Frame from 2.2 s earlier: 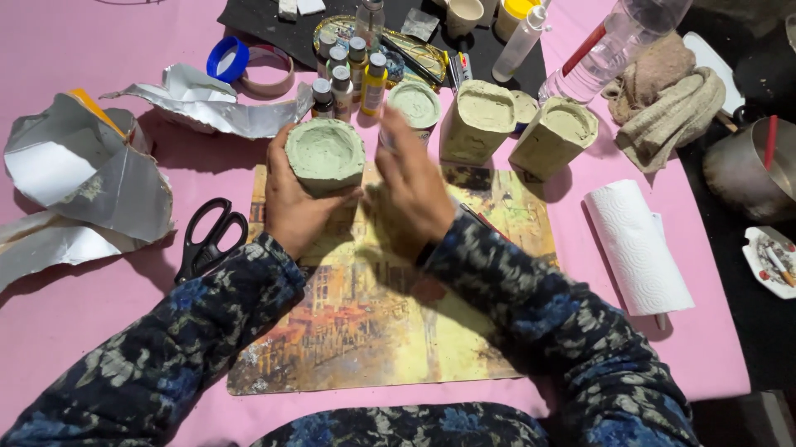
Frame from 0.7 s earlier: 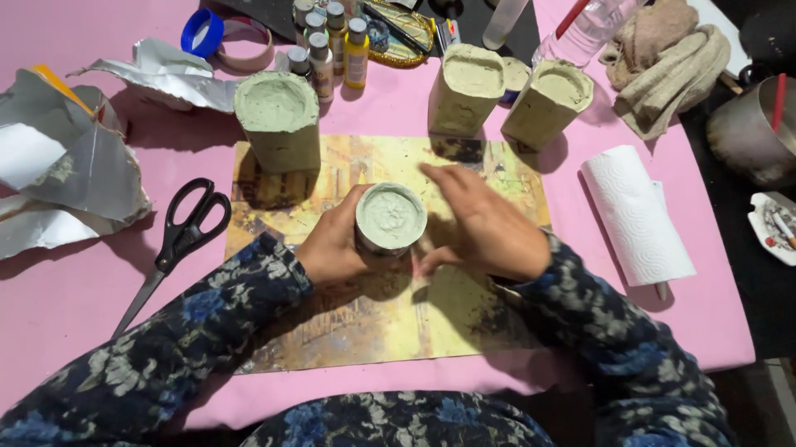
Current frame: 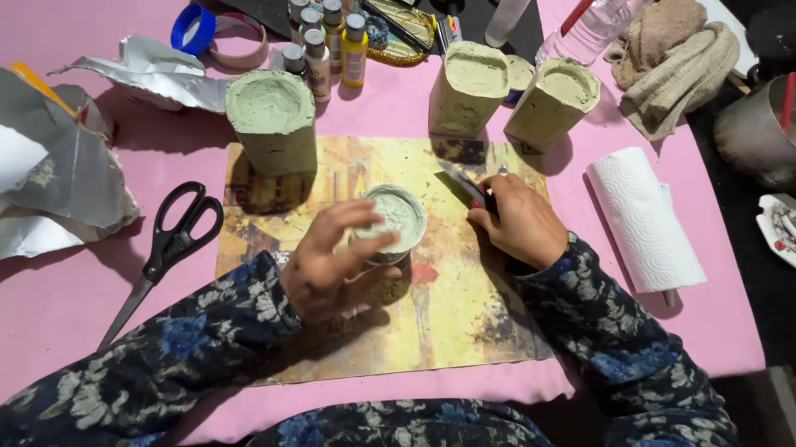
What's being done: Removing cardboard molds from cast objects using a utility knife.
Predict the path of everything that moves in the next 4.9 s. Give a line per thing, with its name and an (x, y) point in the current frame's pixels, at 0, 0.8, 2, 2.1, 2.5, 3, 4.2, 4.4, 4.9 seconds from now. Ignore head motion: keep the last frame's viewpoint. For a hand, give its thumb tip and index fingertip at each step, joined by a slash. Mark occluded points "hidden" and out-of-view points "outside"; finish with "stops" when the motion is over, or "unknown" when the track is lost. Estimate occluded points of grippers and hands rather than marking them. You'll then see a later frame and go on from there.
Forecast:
white and purple cup mold filled with green cast: (391, 225) (379, 214) (382, 245) (384, 245) (393, 244) (375, 246) (371, 240) (372, 234) (378, 238)
red and black utility knife: (483, 202) (471, 242) (459, 285) (458, 285) (458, 284) (462, 295) (461, 305) (459, 299) (451, 297)
left hand: (394, 275)/(393, 234) (392, 265)/(372, 164) (372, 252)/(383, 201) (372, 257)/(391, 199) (367, 253)/(383, 192) (392, 286)/(374, 208) (390, 289)/(377, 205) (393, 282)/(373, 198) (404, 299)/(375, 199)
right hand: (470, 217)/(485, 192) (453, 229)/(462, 234) (412, 290)/(416, 234) (408, 290)/(409, 227) (409, 292)/(415, 223) (427, 286)/(428, 241) (441, 273)/(425, 270) (434, 280)/(428, 275) (427, 284)/(427, 276)

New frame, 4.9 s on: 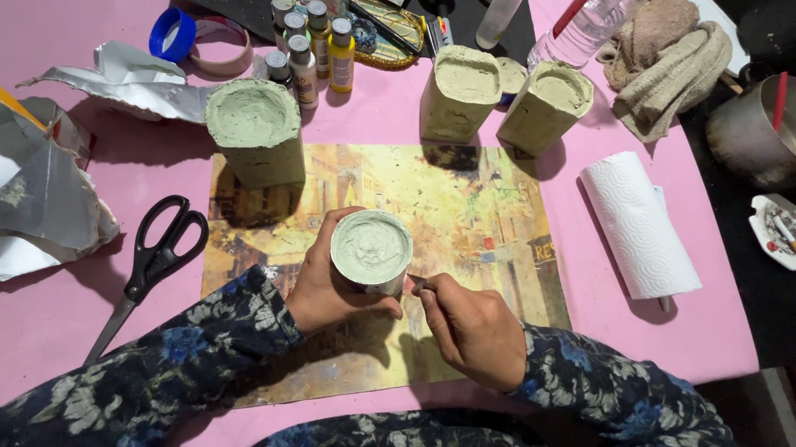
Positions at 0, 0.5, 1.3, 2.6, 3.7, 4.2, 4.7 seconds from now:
white and purple cup mold filled with green cast: (372, 253) (373, 253) (368, 248) (377, 251) (374, 251) (364, 240) (357, 234)
red and black utility knife: (445, 313) (446, 309) (455, 318) (442, 301) (440, 298) (518, 284) (493, 298)
left hand: (398, 314)/(368, 214) (399, 307)/(367, 213) (388, 290)/(367, 214) (399, 303)/(377, 216) (399, 301)/(374, 213) (383, 281)/(359, 203) (377, 272)/(355, 198)
right hand: (421, 299)/(421, 291) (419, 297)/(424, 294) (428, 285)/(425, 285) (415, 291)/(421, 287) (412, 283)/(421, 283) (469, 180)/(446, 220) (453, 238)/(456, 245)

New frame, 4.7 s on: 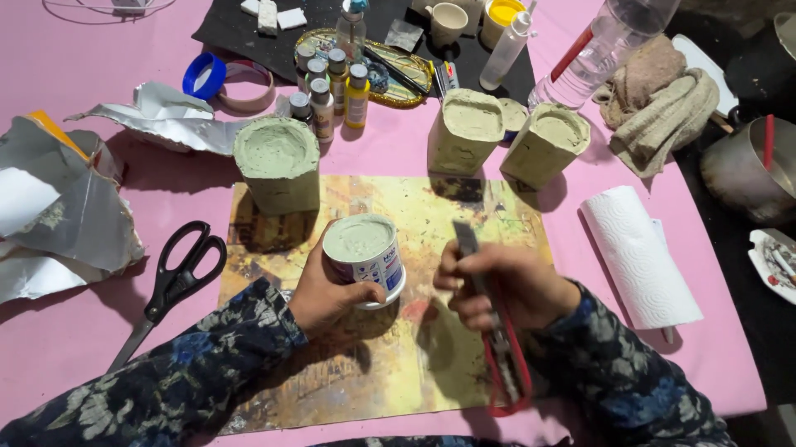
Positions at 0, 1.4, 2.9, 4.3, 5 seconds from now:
white and purple cup mold filled with green cast: (364, 258) (365, 276) stops
red and black utility knife: (495, 323) (433, 299) (428, 294) (425, 293) (433, 287)
left hand: (383, 296)/(364, 224) (353, 285)/(373, 241) (359, 283)/(374, 246) (352, 285)/(374, 250) (350, 282)/(372, 244)
right hand: (456, 264)/(459, 271) (424, 285)/(425, 298) (418, 284)/(423, 298) (417, 287)/(418, 297) (423, 285)/(413, 290)

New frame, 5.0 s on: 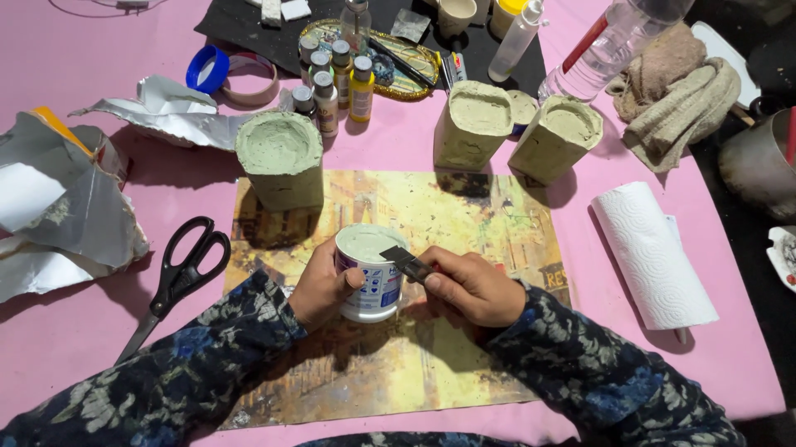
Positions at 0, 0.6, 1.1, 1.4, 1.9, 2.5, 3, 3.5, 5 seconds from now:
red and black utility knife: (438, 281) (502, 272) (442, 285) (439, 283) (440, 279) (440, 281) (437, 282) (433, 282) (442, 303)
left hand: (354, 275)/(377, 237) (351, 269)/(374, 235) (356, 278)/(379, 235) (356, 279)/(379, 235) (356, 276)/(379, 234) (358, 276)/(380, 234) (357, 274)/(381, 241) (356, 270)/(382, 241) (367, 285)/(380, 228)
right hand: (428, 278)/(418, 283) (521, 263)/(501, 250) (425, 274)/(434, 282) (421, 271)/(430, 281) (422, 263)/(430, 277) (420, 265)/(427, 281) (414, 267)/(421, 281) (410, 260)/(419, 280) (402, 263)/(397, 283)

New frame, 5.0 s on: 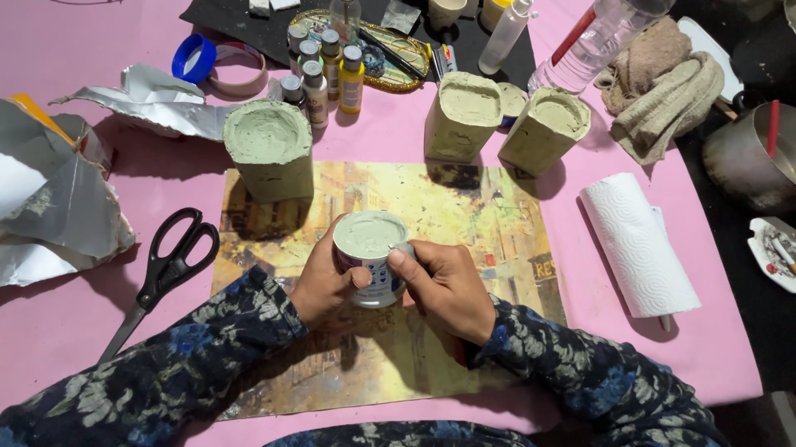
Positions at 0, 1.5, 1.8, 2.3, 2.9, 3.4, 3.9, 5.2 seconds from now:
red and black utility knife: (435, 296) (442, 277) (454, 271) (452, 281) (450, 287) stops
left hand: (360, 278)/(373, 222) (383, 312)/(352, 207) (382, 314)/(352, 209) (391, 318)/(357, 213) (396, 329)/(360, 222) (392, 319)/(355, 215) (391, 322)/(359, 219) (392, 323)/(365, 223)
right hand: (395, 256)/(390, 276) (423, 268)/(432, 275) (435, 259)/(444, 273) (403, 286)/(416, 267) (402, 300)/(414, 286) (402, 288)/(413, 274) (402, 292)/(413, 285) (403, 300)/(411, 285)

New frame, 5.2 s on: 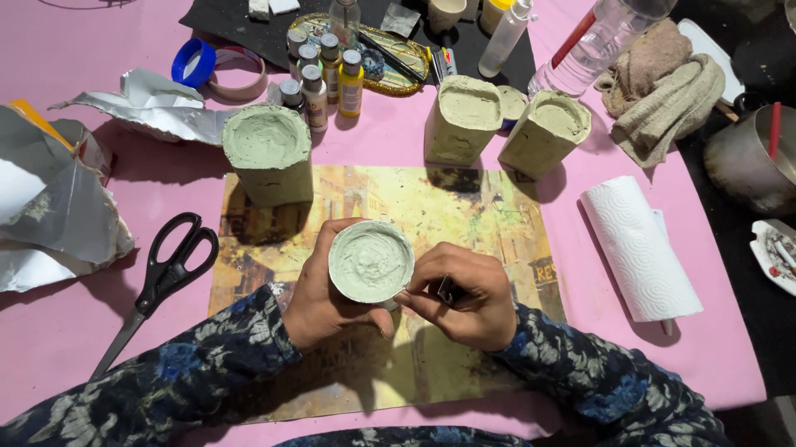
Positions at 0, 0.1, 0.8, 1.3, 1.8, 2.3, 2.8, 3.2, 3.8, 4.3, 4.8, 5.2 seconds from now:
white and purple cup mold filled with green cast: (371, 263) (370, 262) (370, 259) (359, 248) stops
red and black utility knife: (449, 293) (449, 292) (440, 290) (452, 288) (427, 283) (424, 284) (425, 284) (426, 285) (427, 288) (429, 298) (436, 291) (423, 277)
left hand: (392, 325)/(365, 224) (391, 321)/(364, 223) (389, 322)/(365, 222) (335, 261)/(358, 211) (376, 281)/(364, 210) (378, 278)/(368, 216) (379, 277)/(369, 216) (380, 279)/(368, 216) (380, 280)/(371, 219) (377, 273)/(370, 215) stops
right hand: (404, 302)/(412, 286) (403, 296)/(413, 283) (400, 290)/(412, 279) (438, 244)/(419, 234) (401, 276)/(415, 274) (396, 274)/(410, 274) (396, 275)/(410, 274) (397, 275)/(412, 273) (398, 279)/(409, 276) (402, 292)/(414, 282) (415, 284)/(431, 287) (398, 271)/(411, 274)

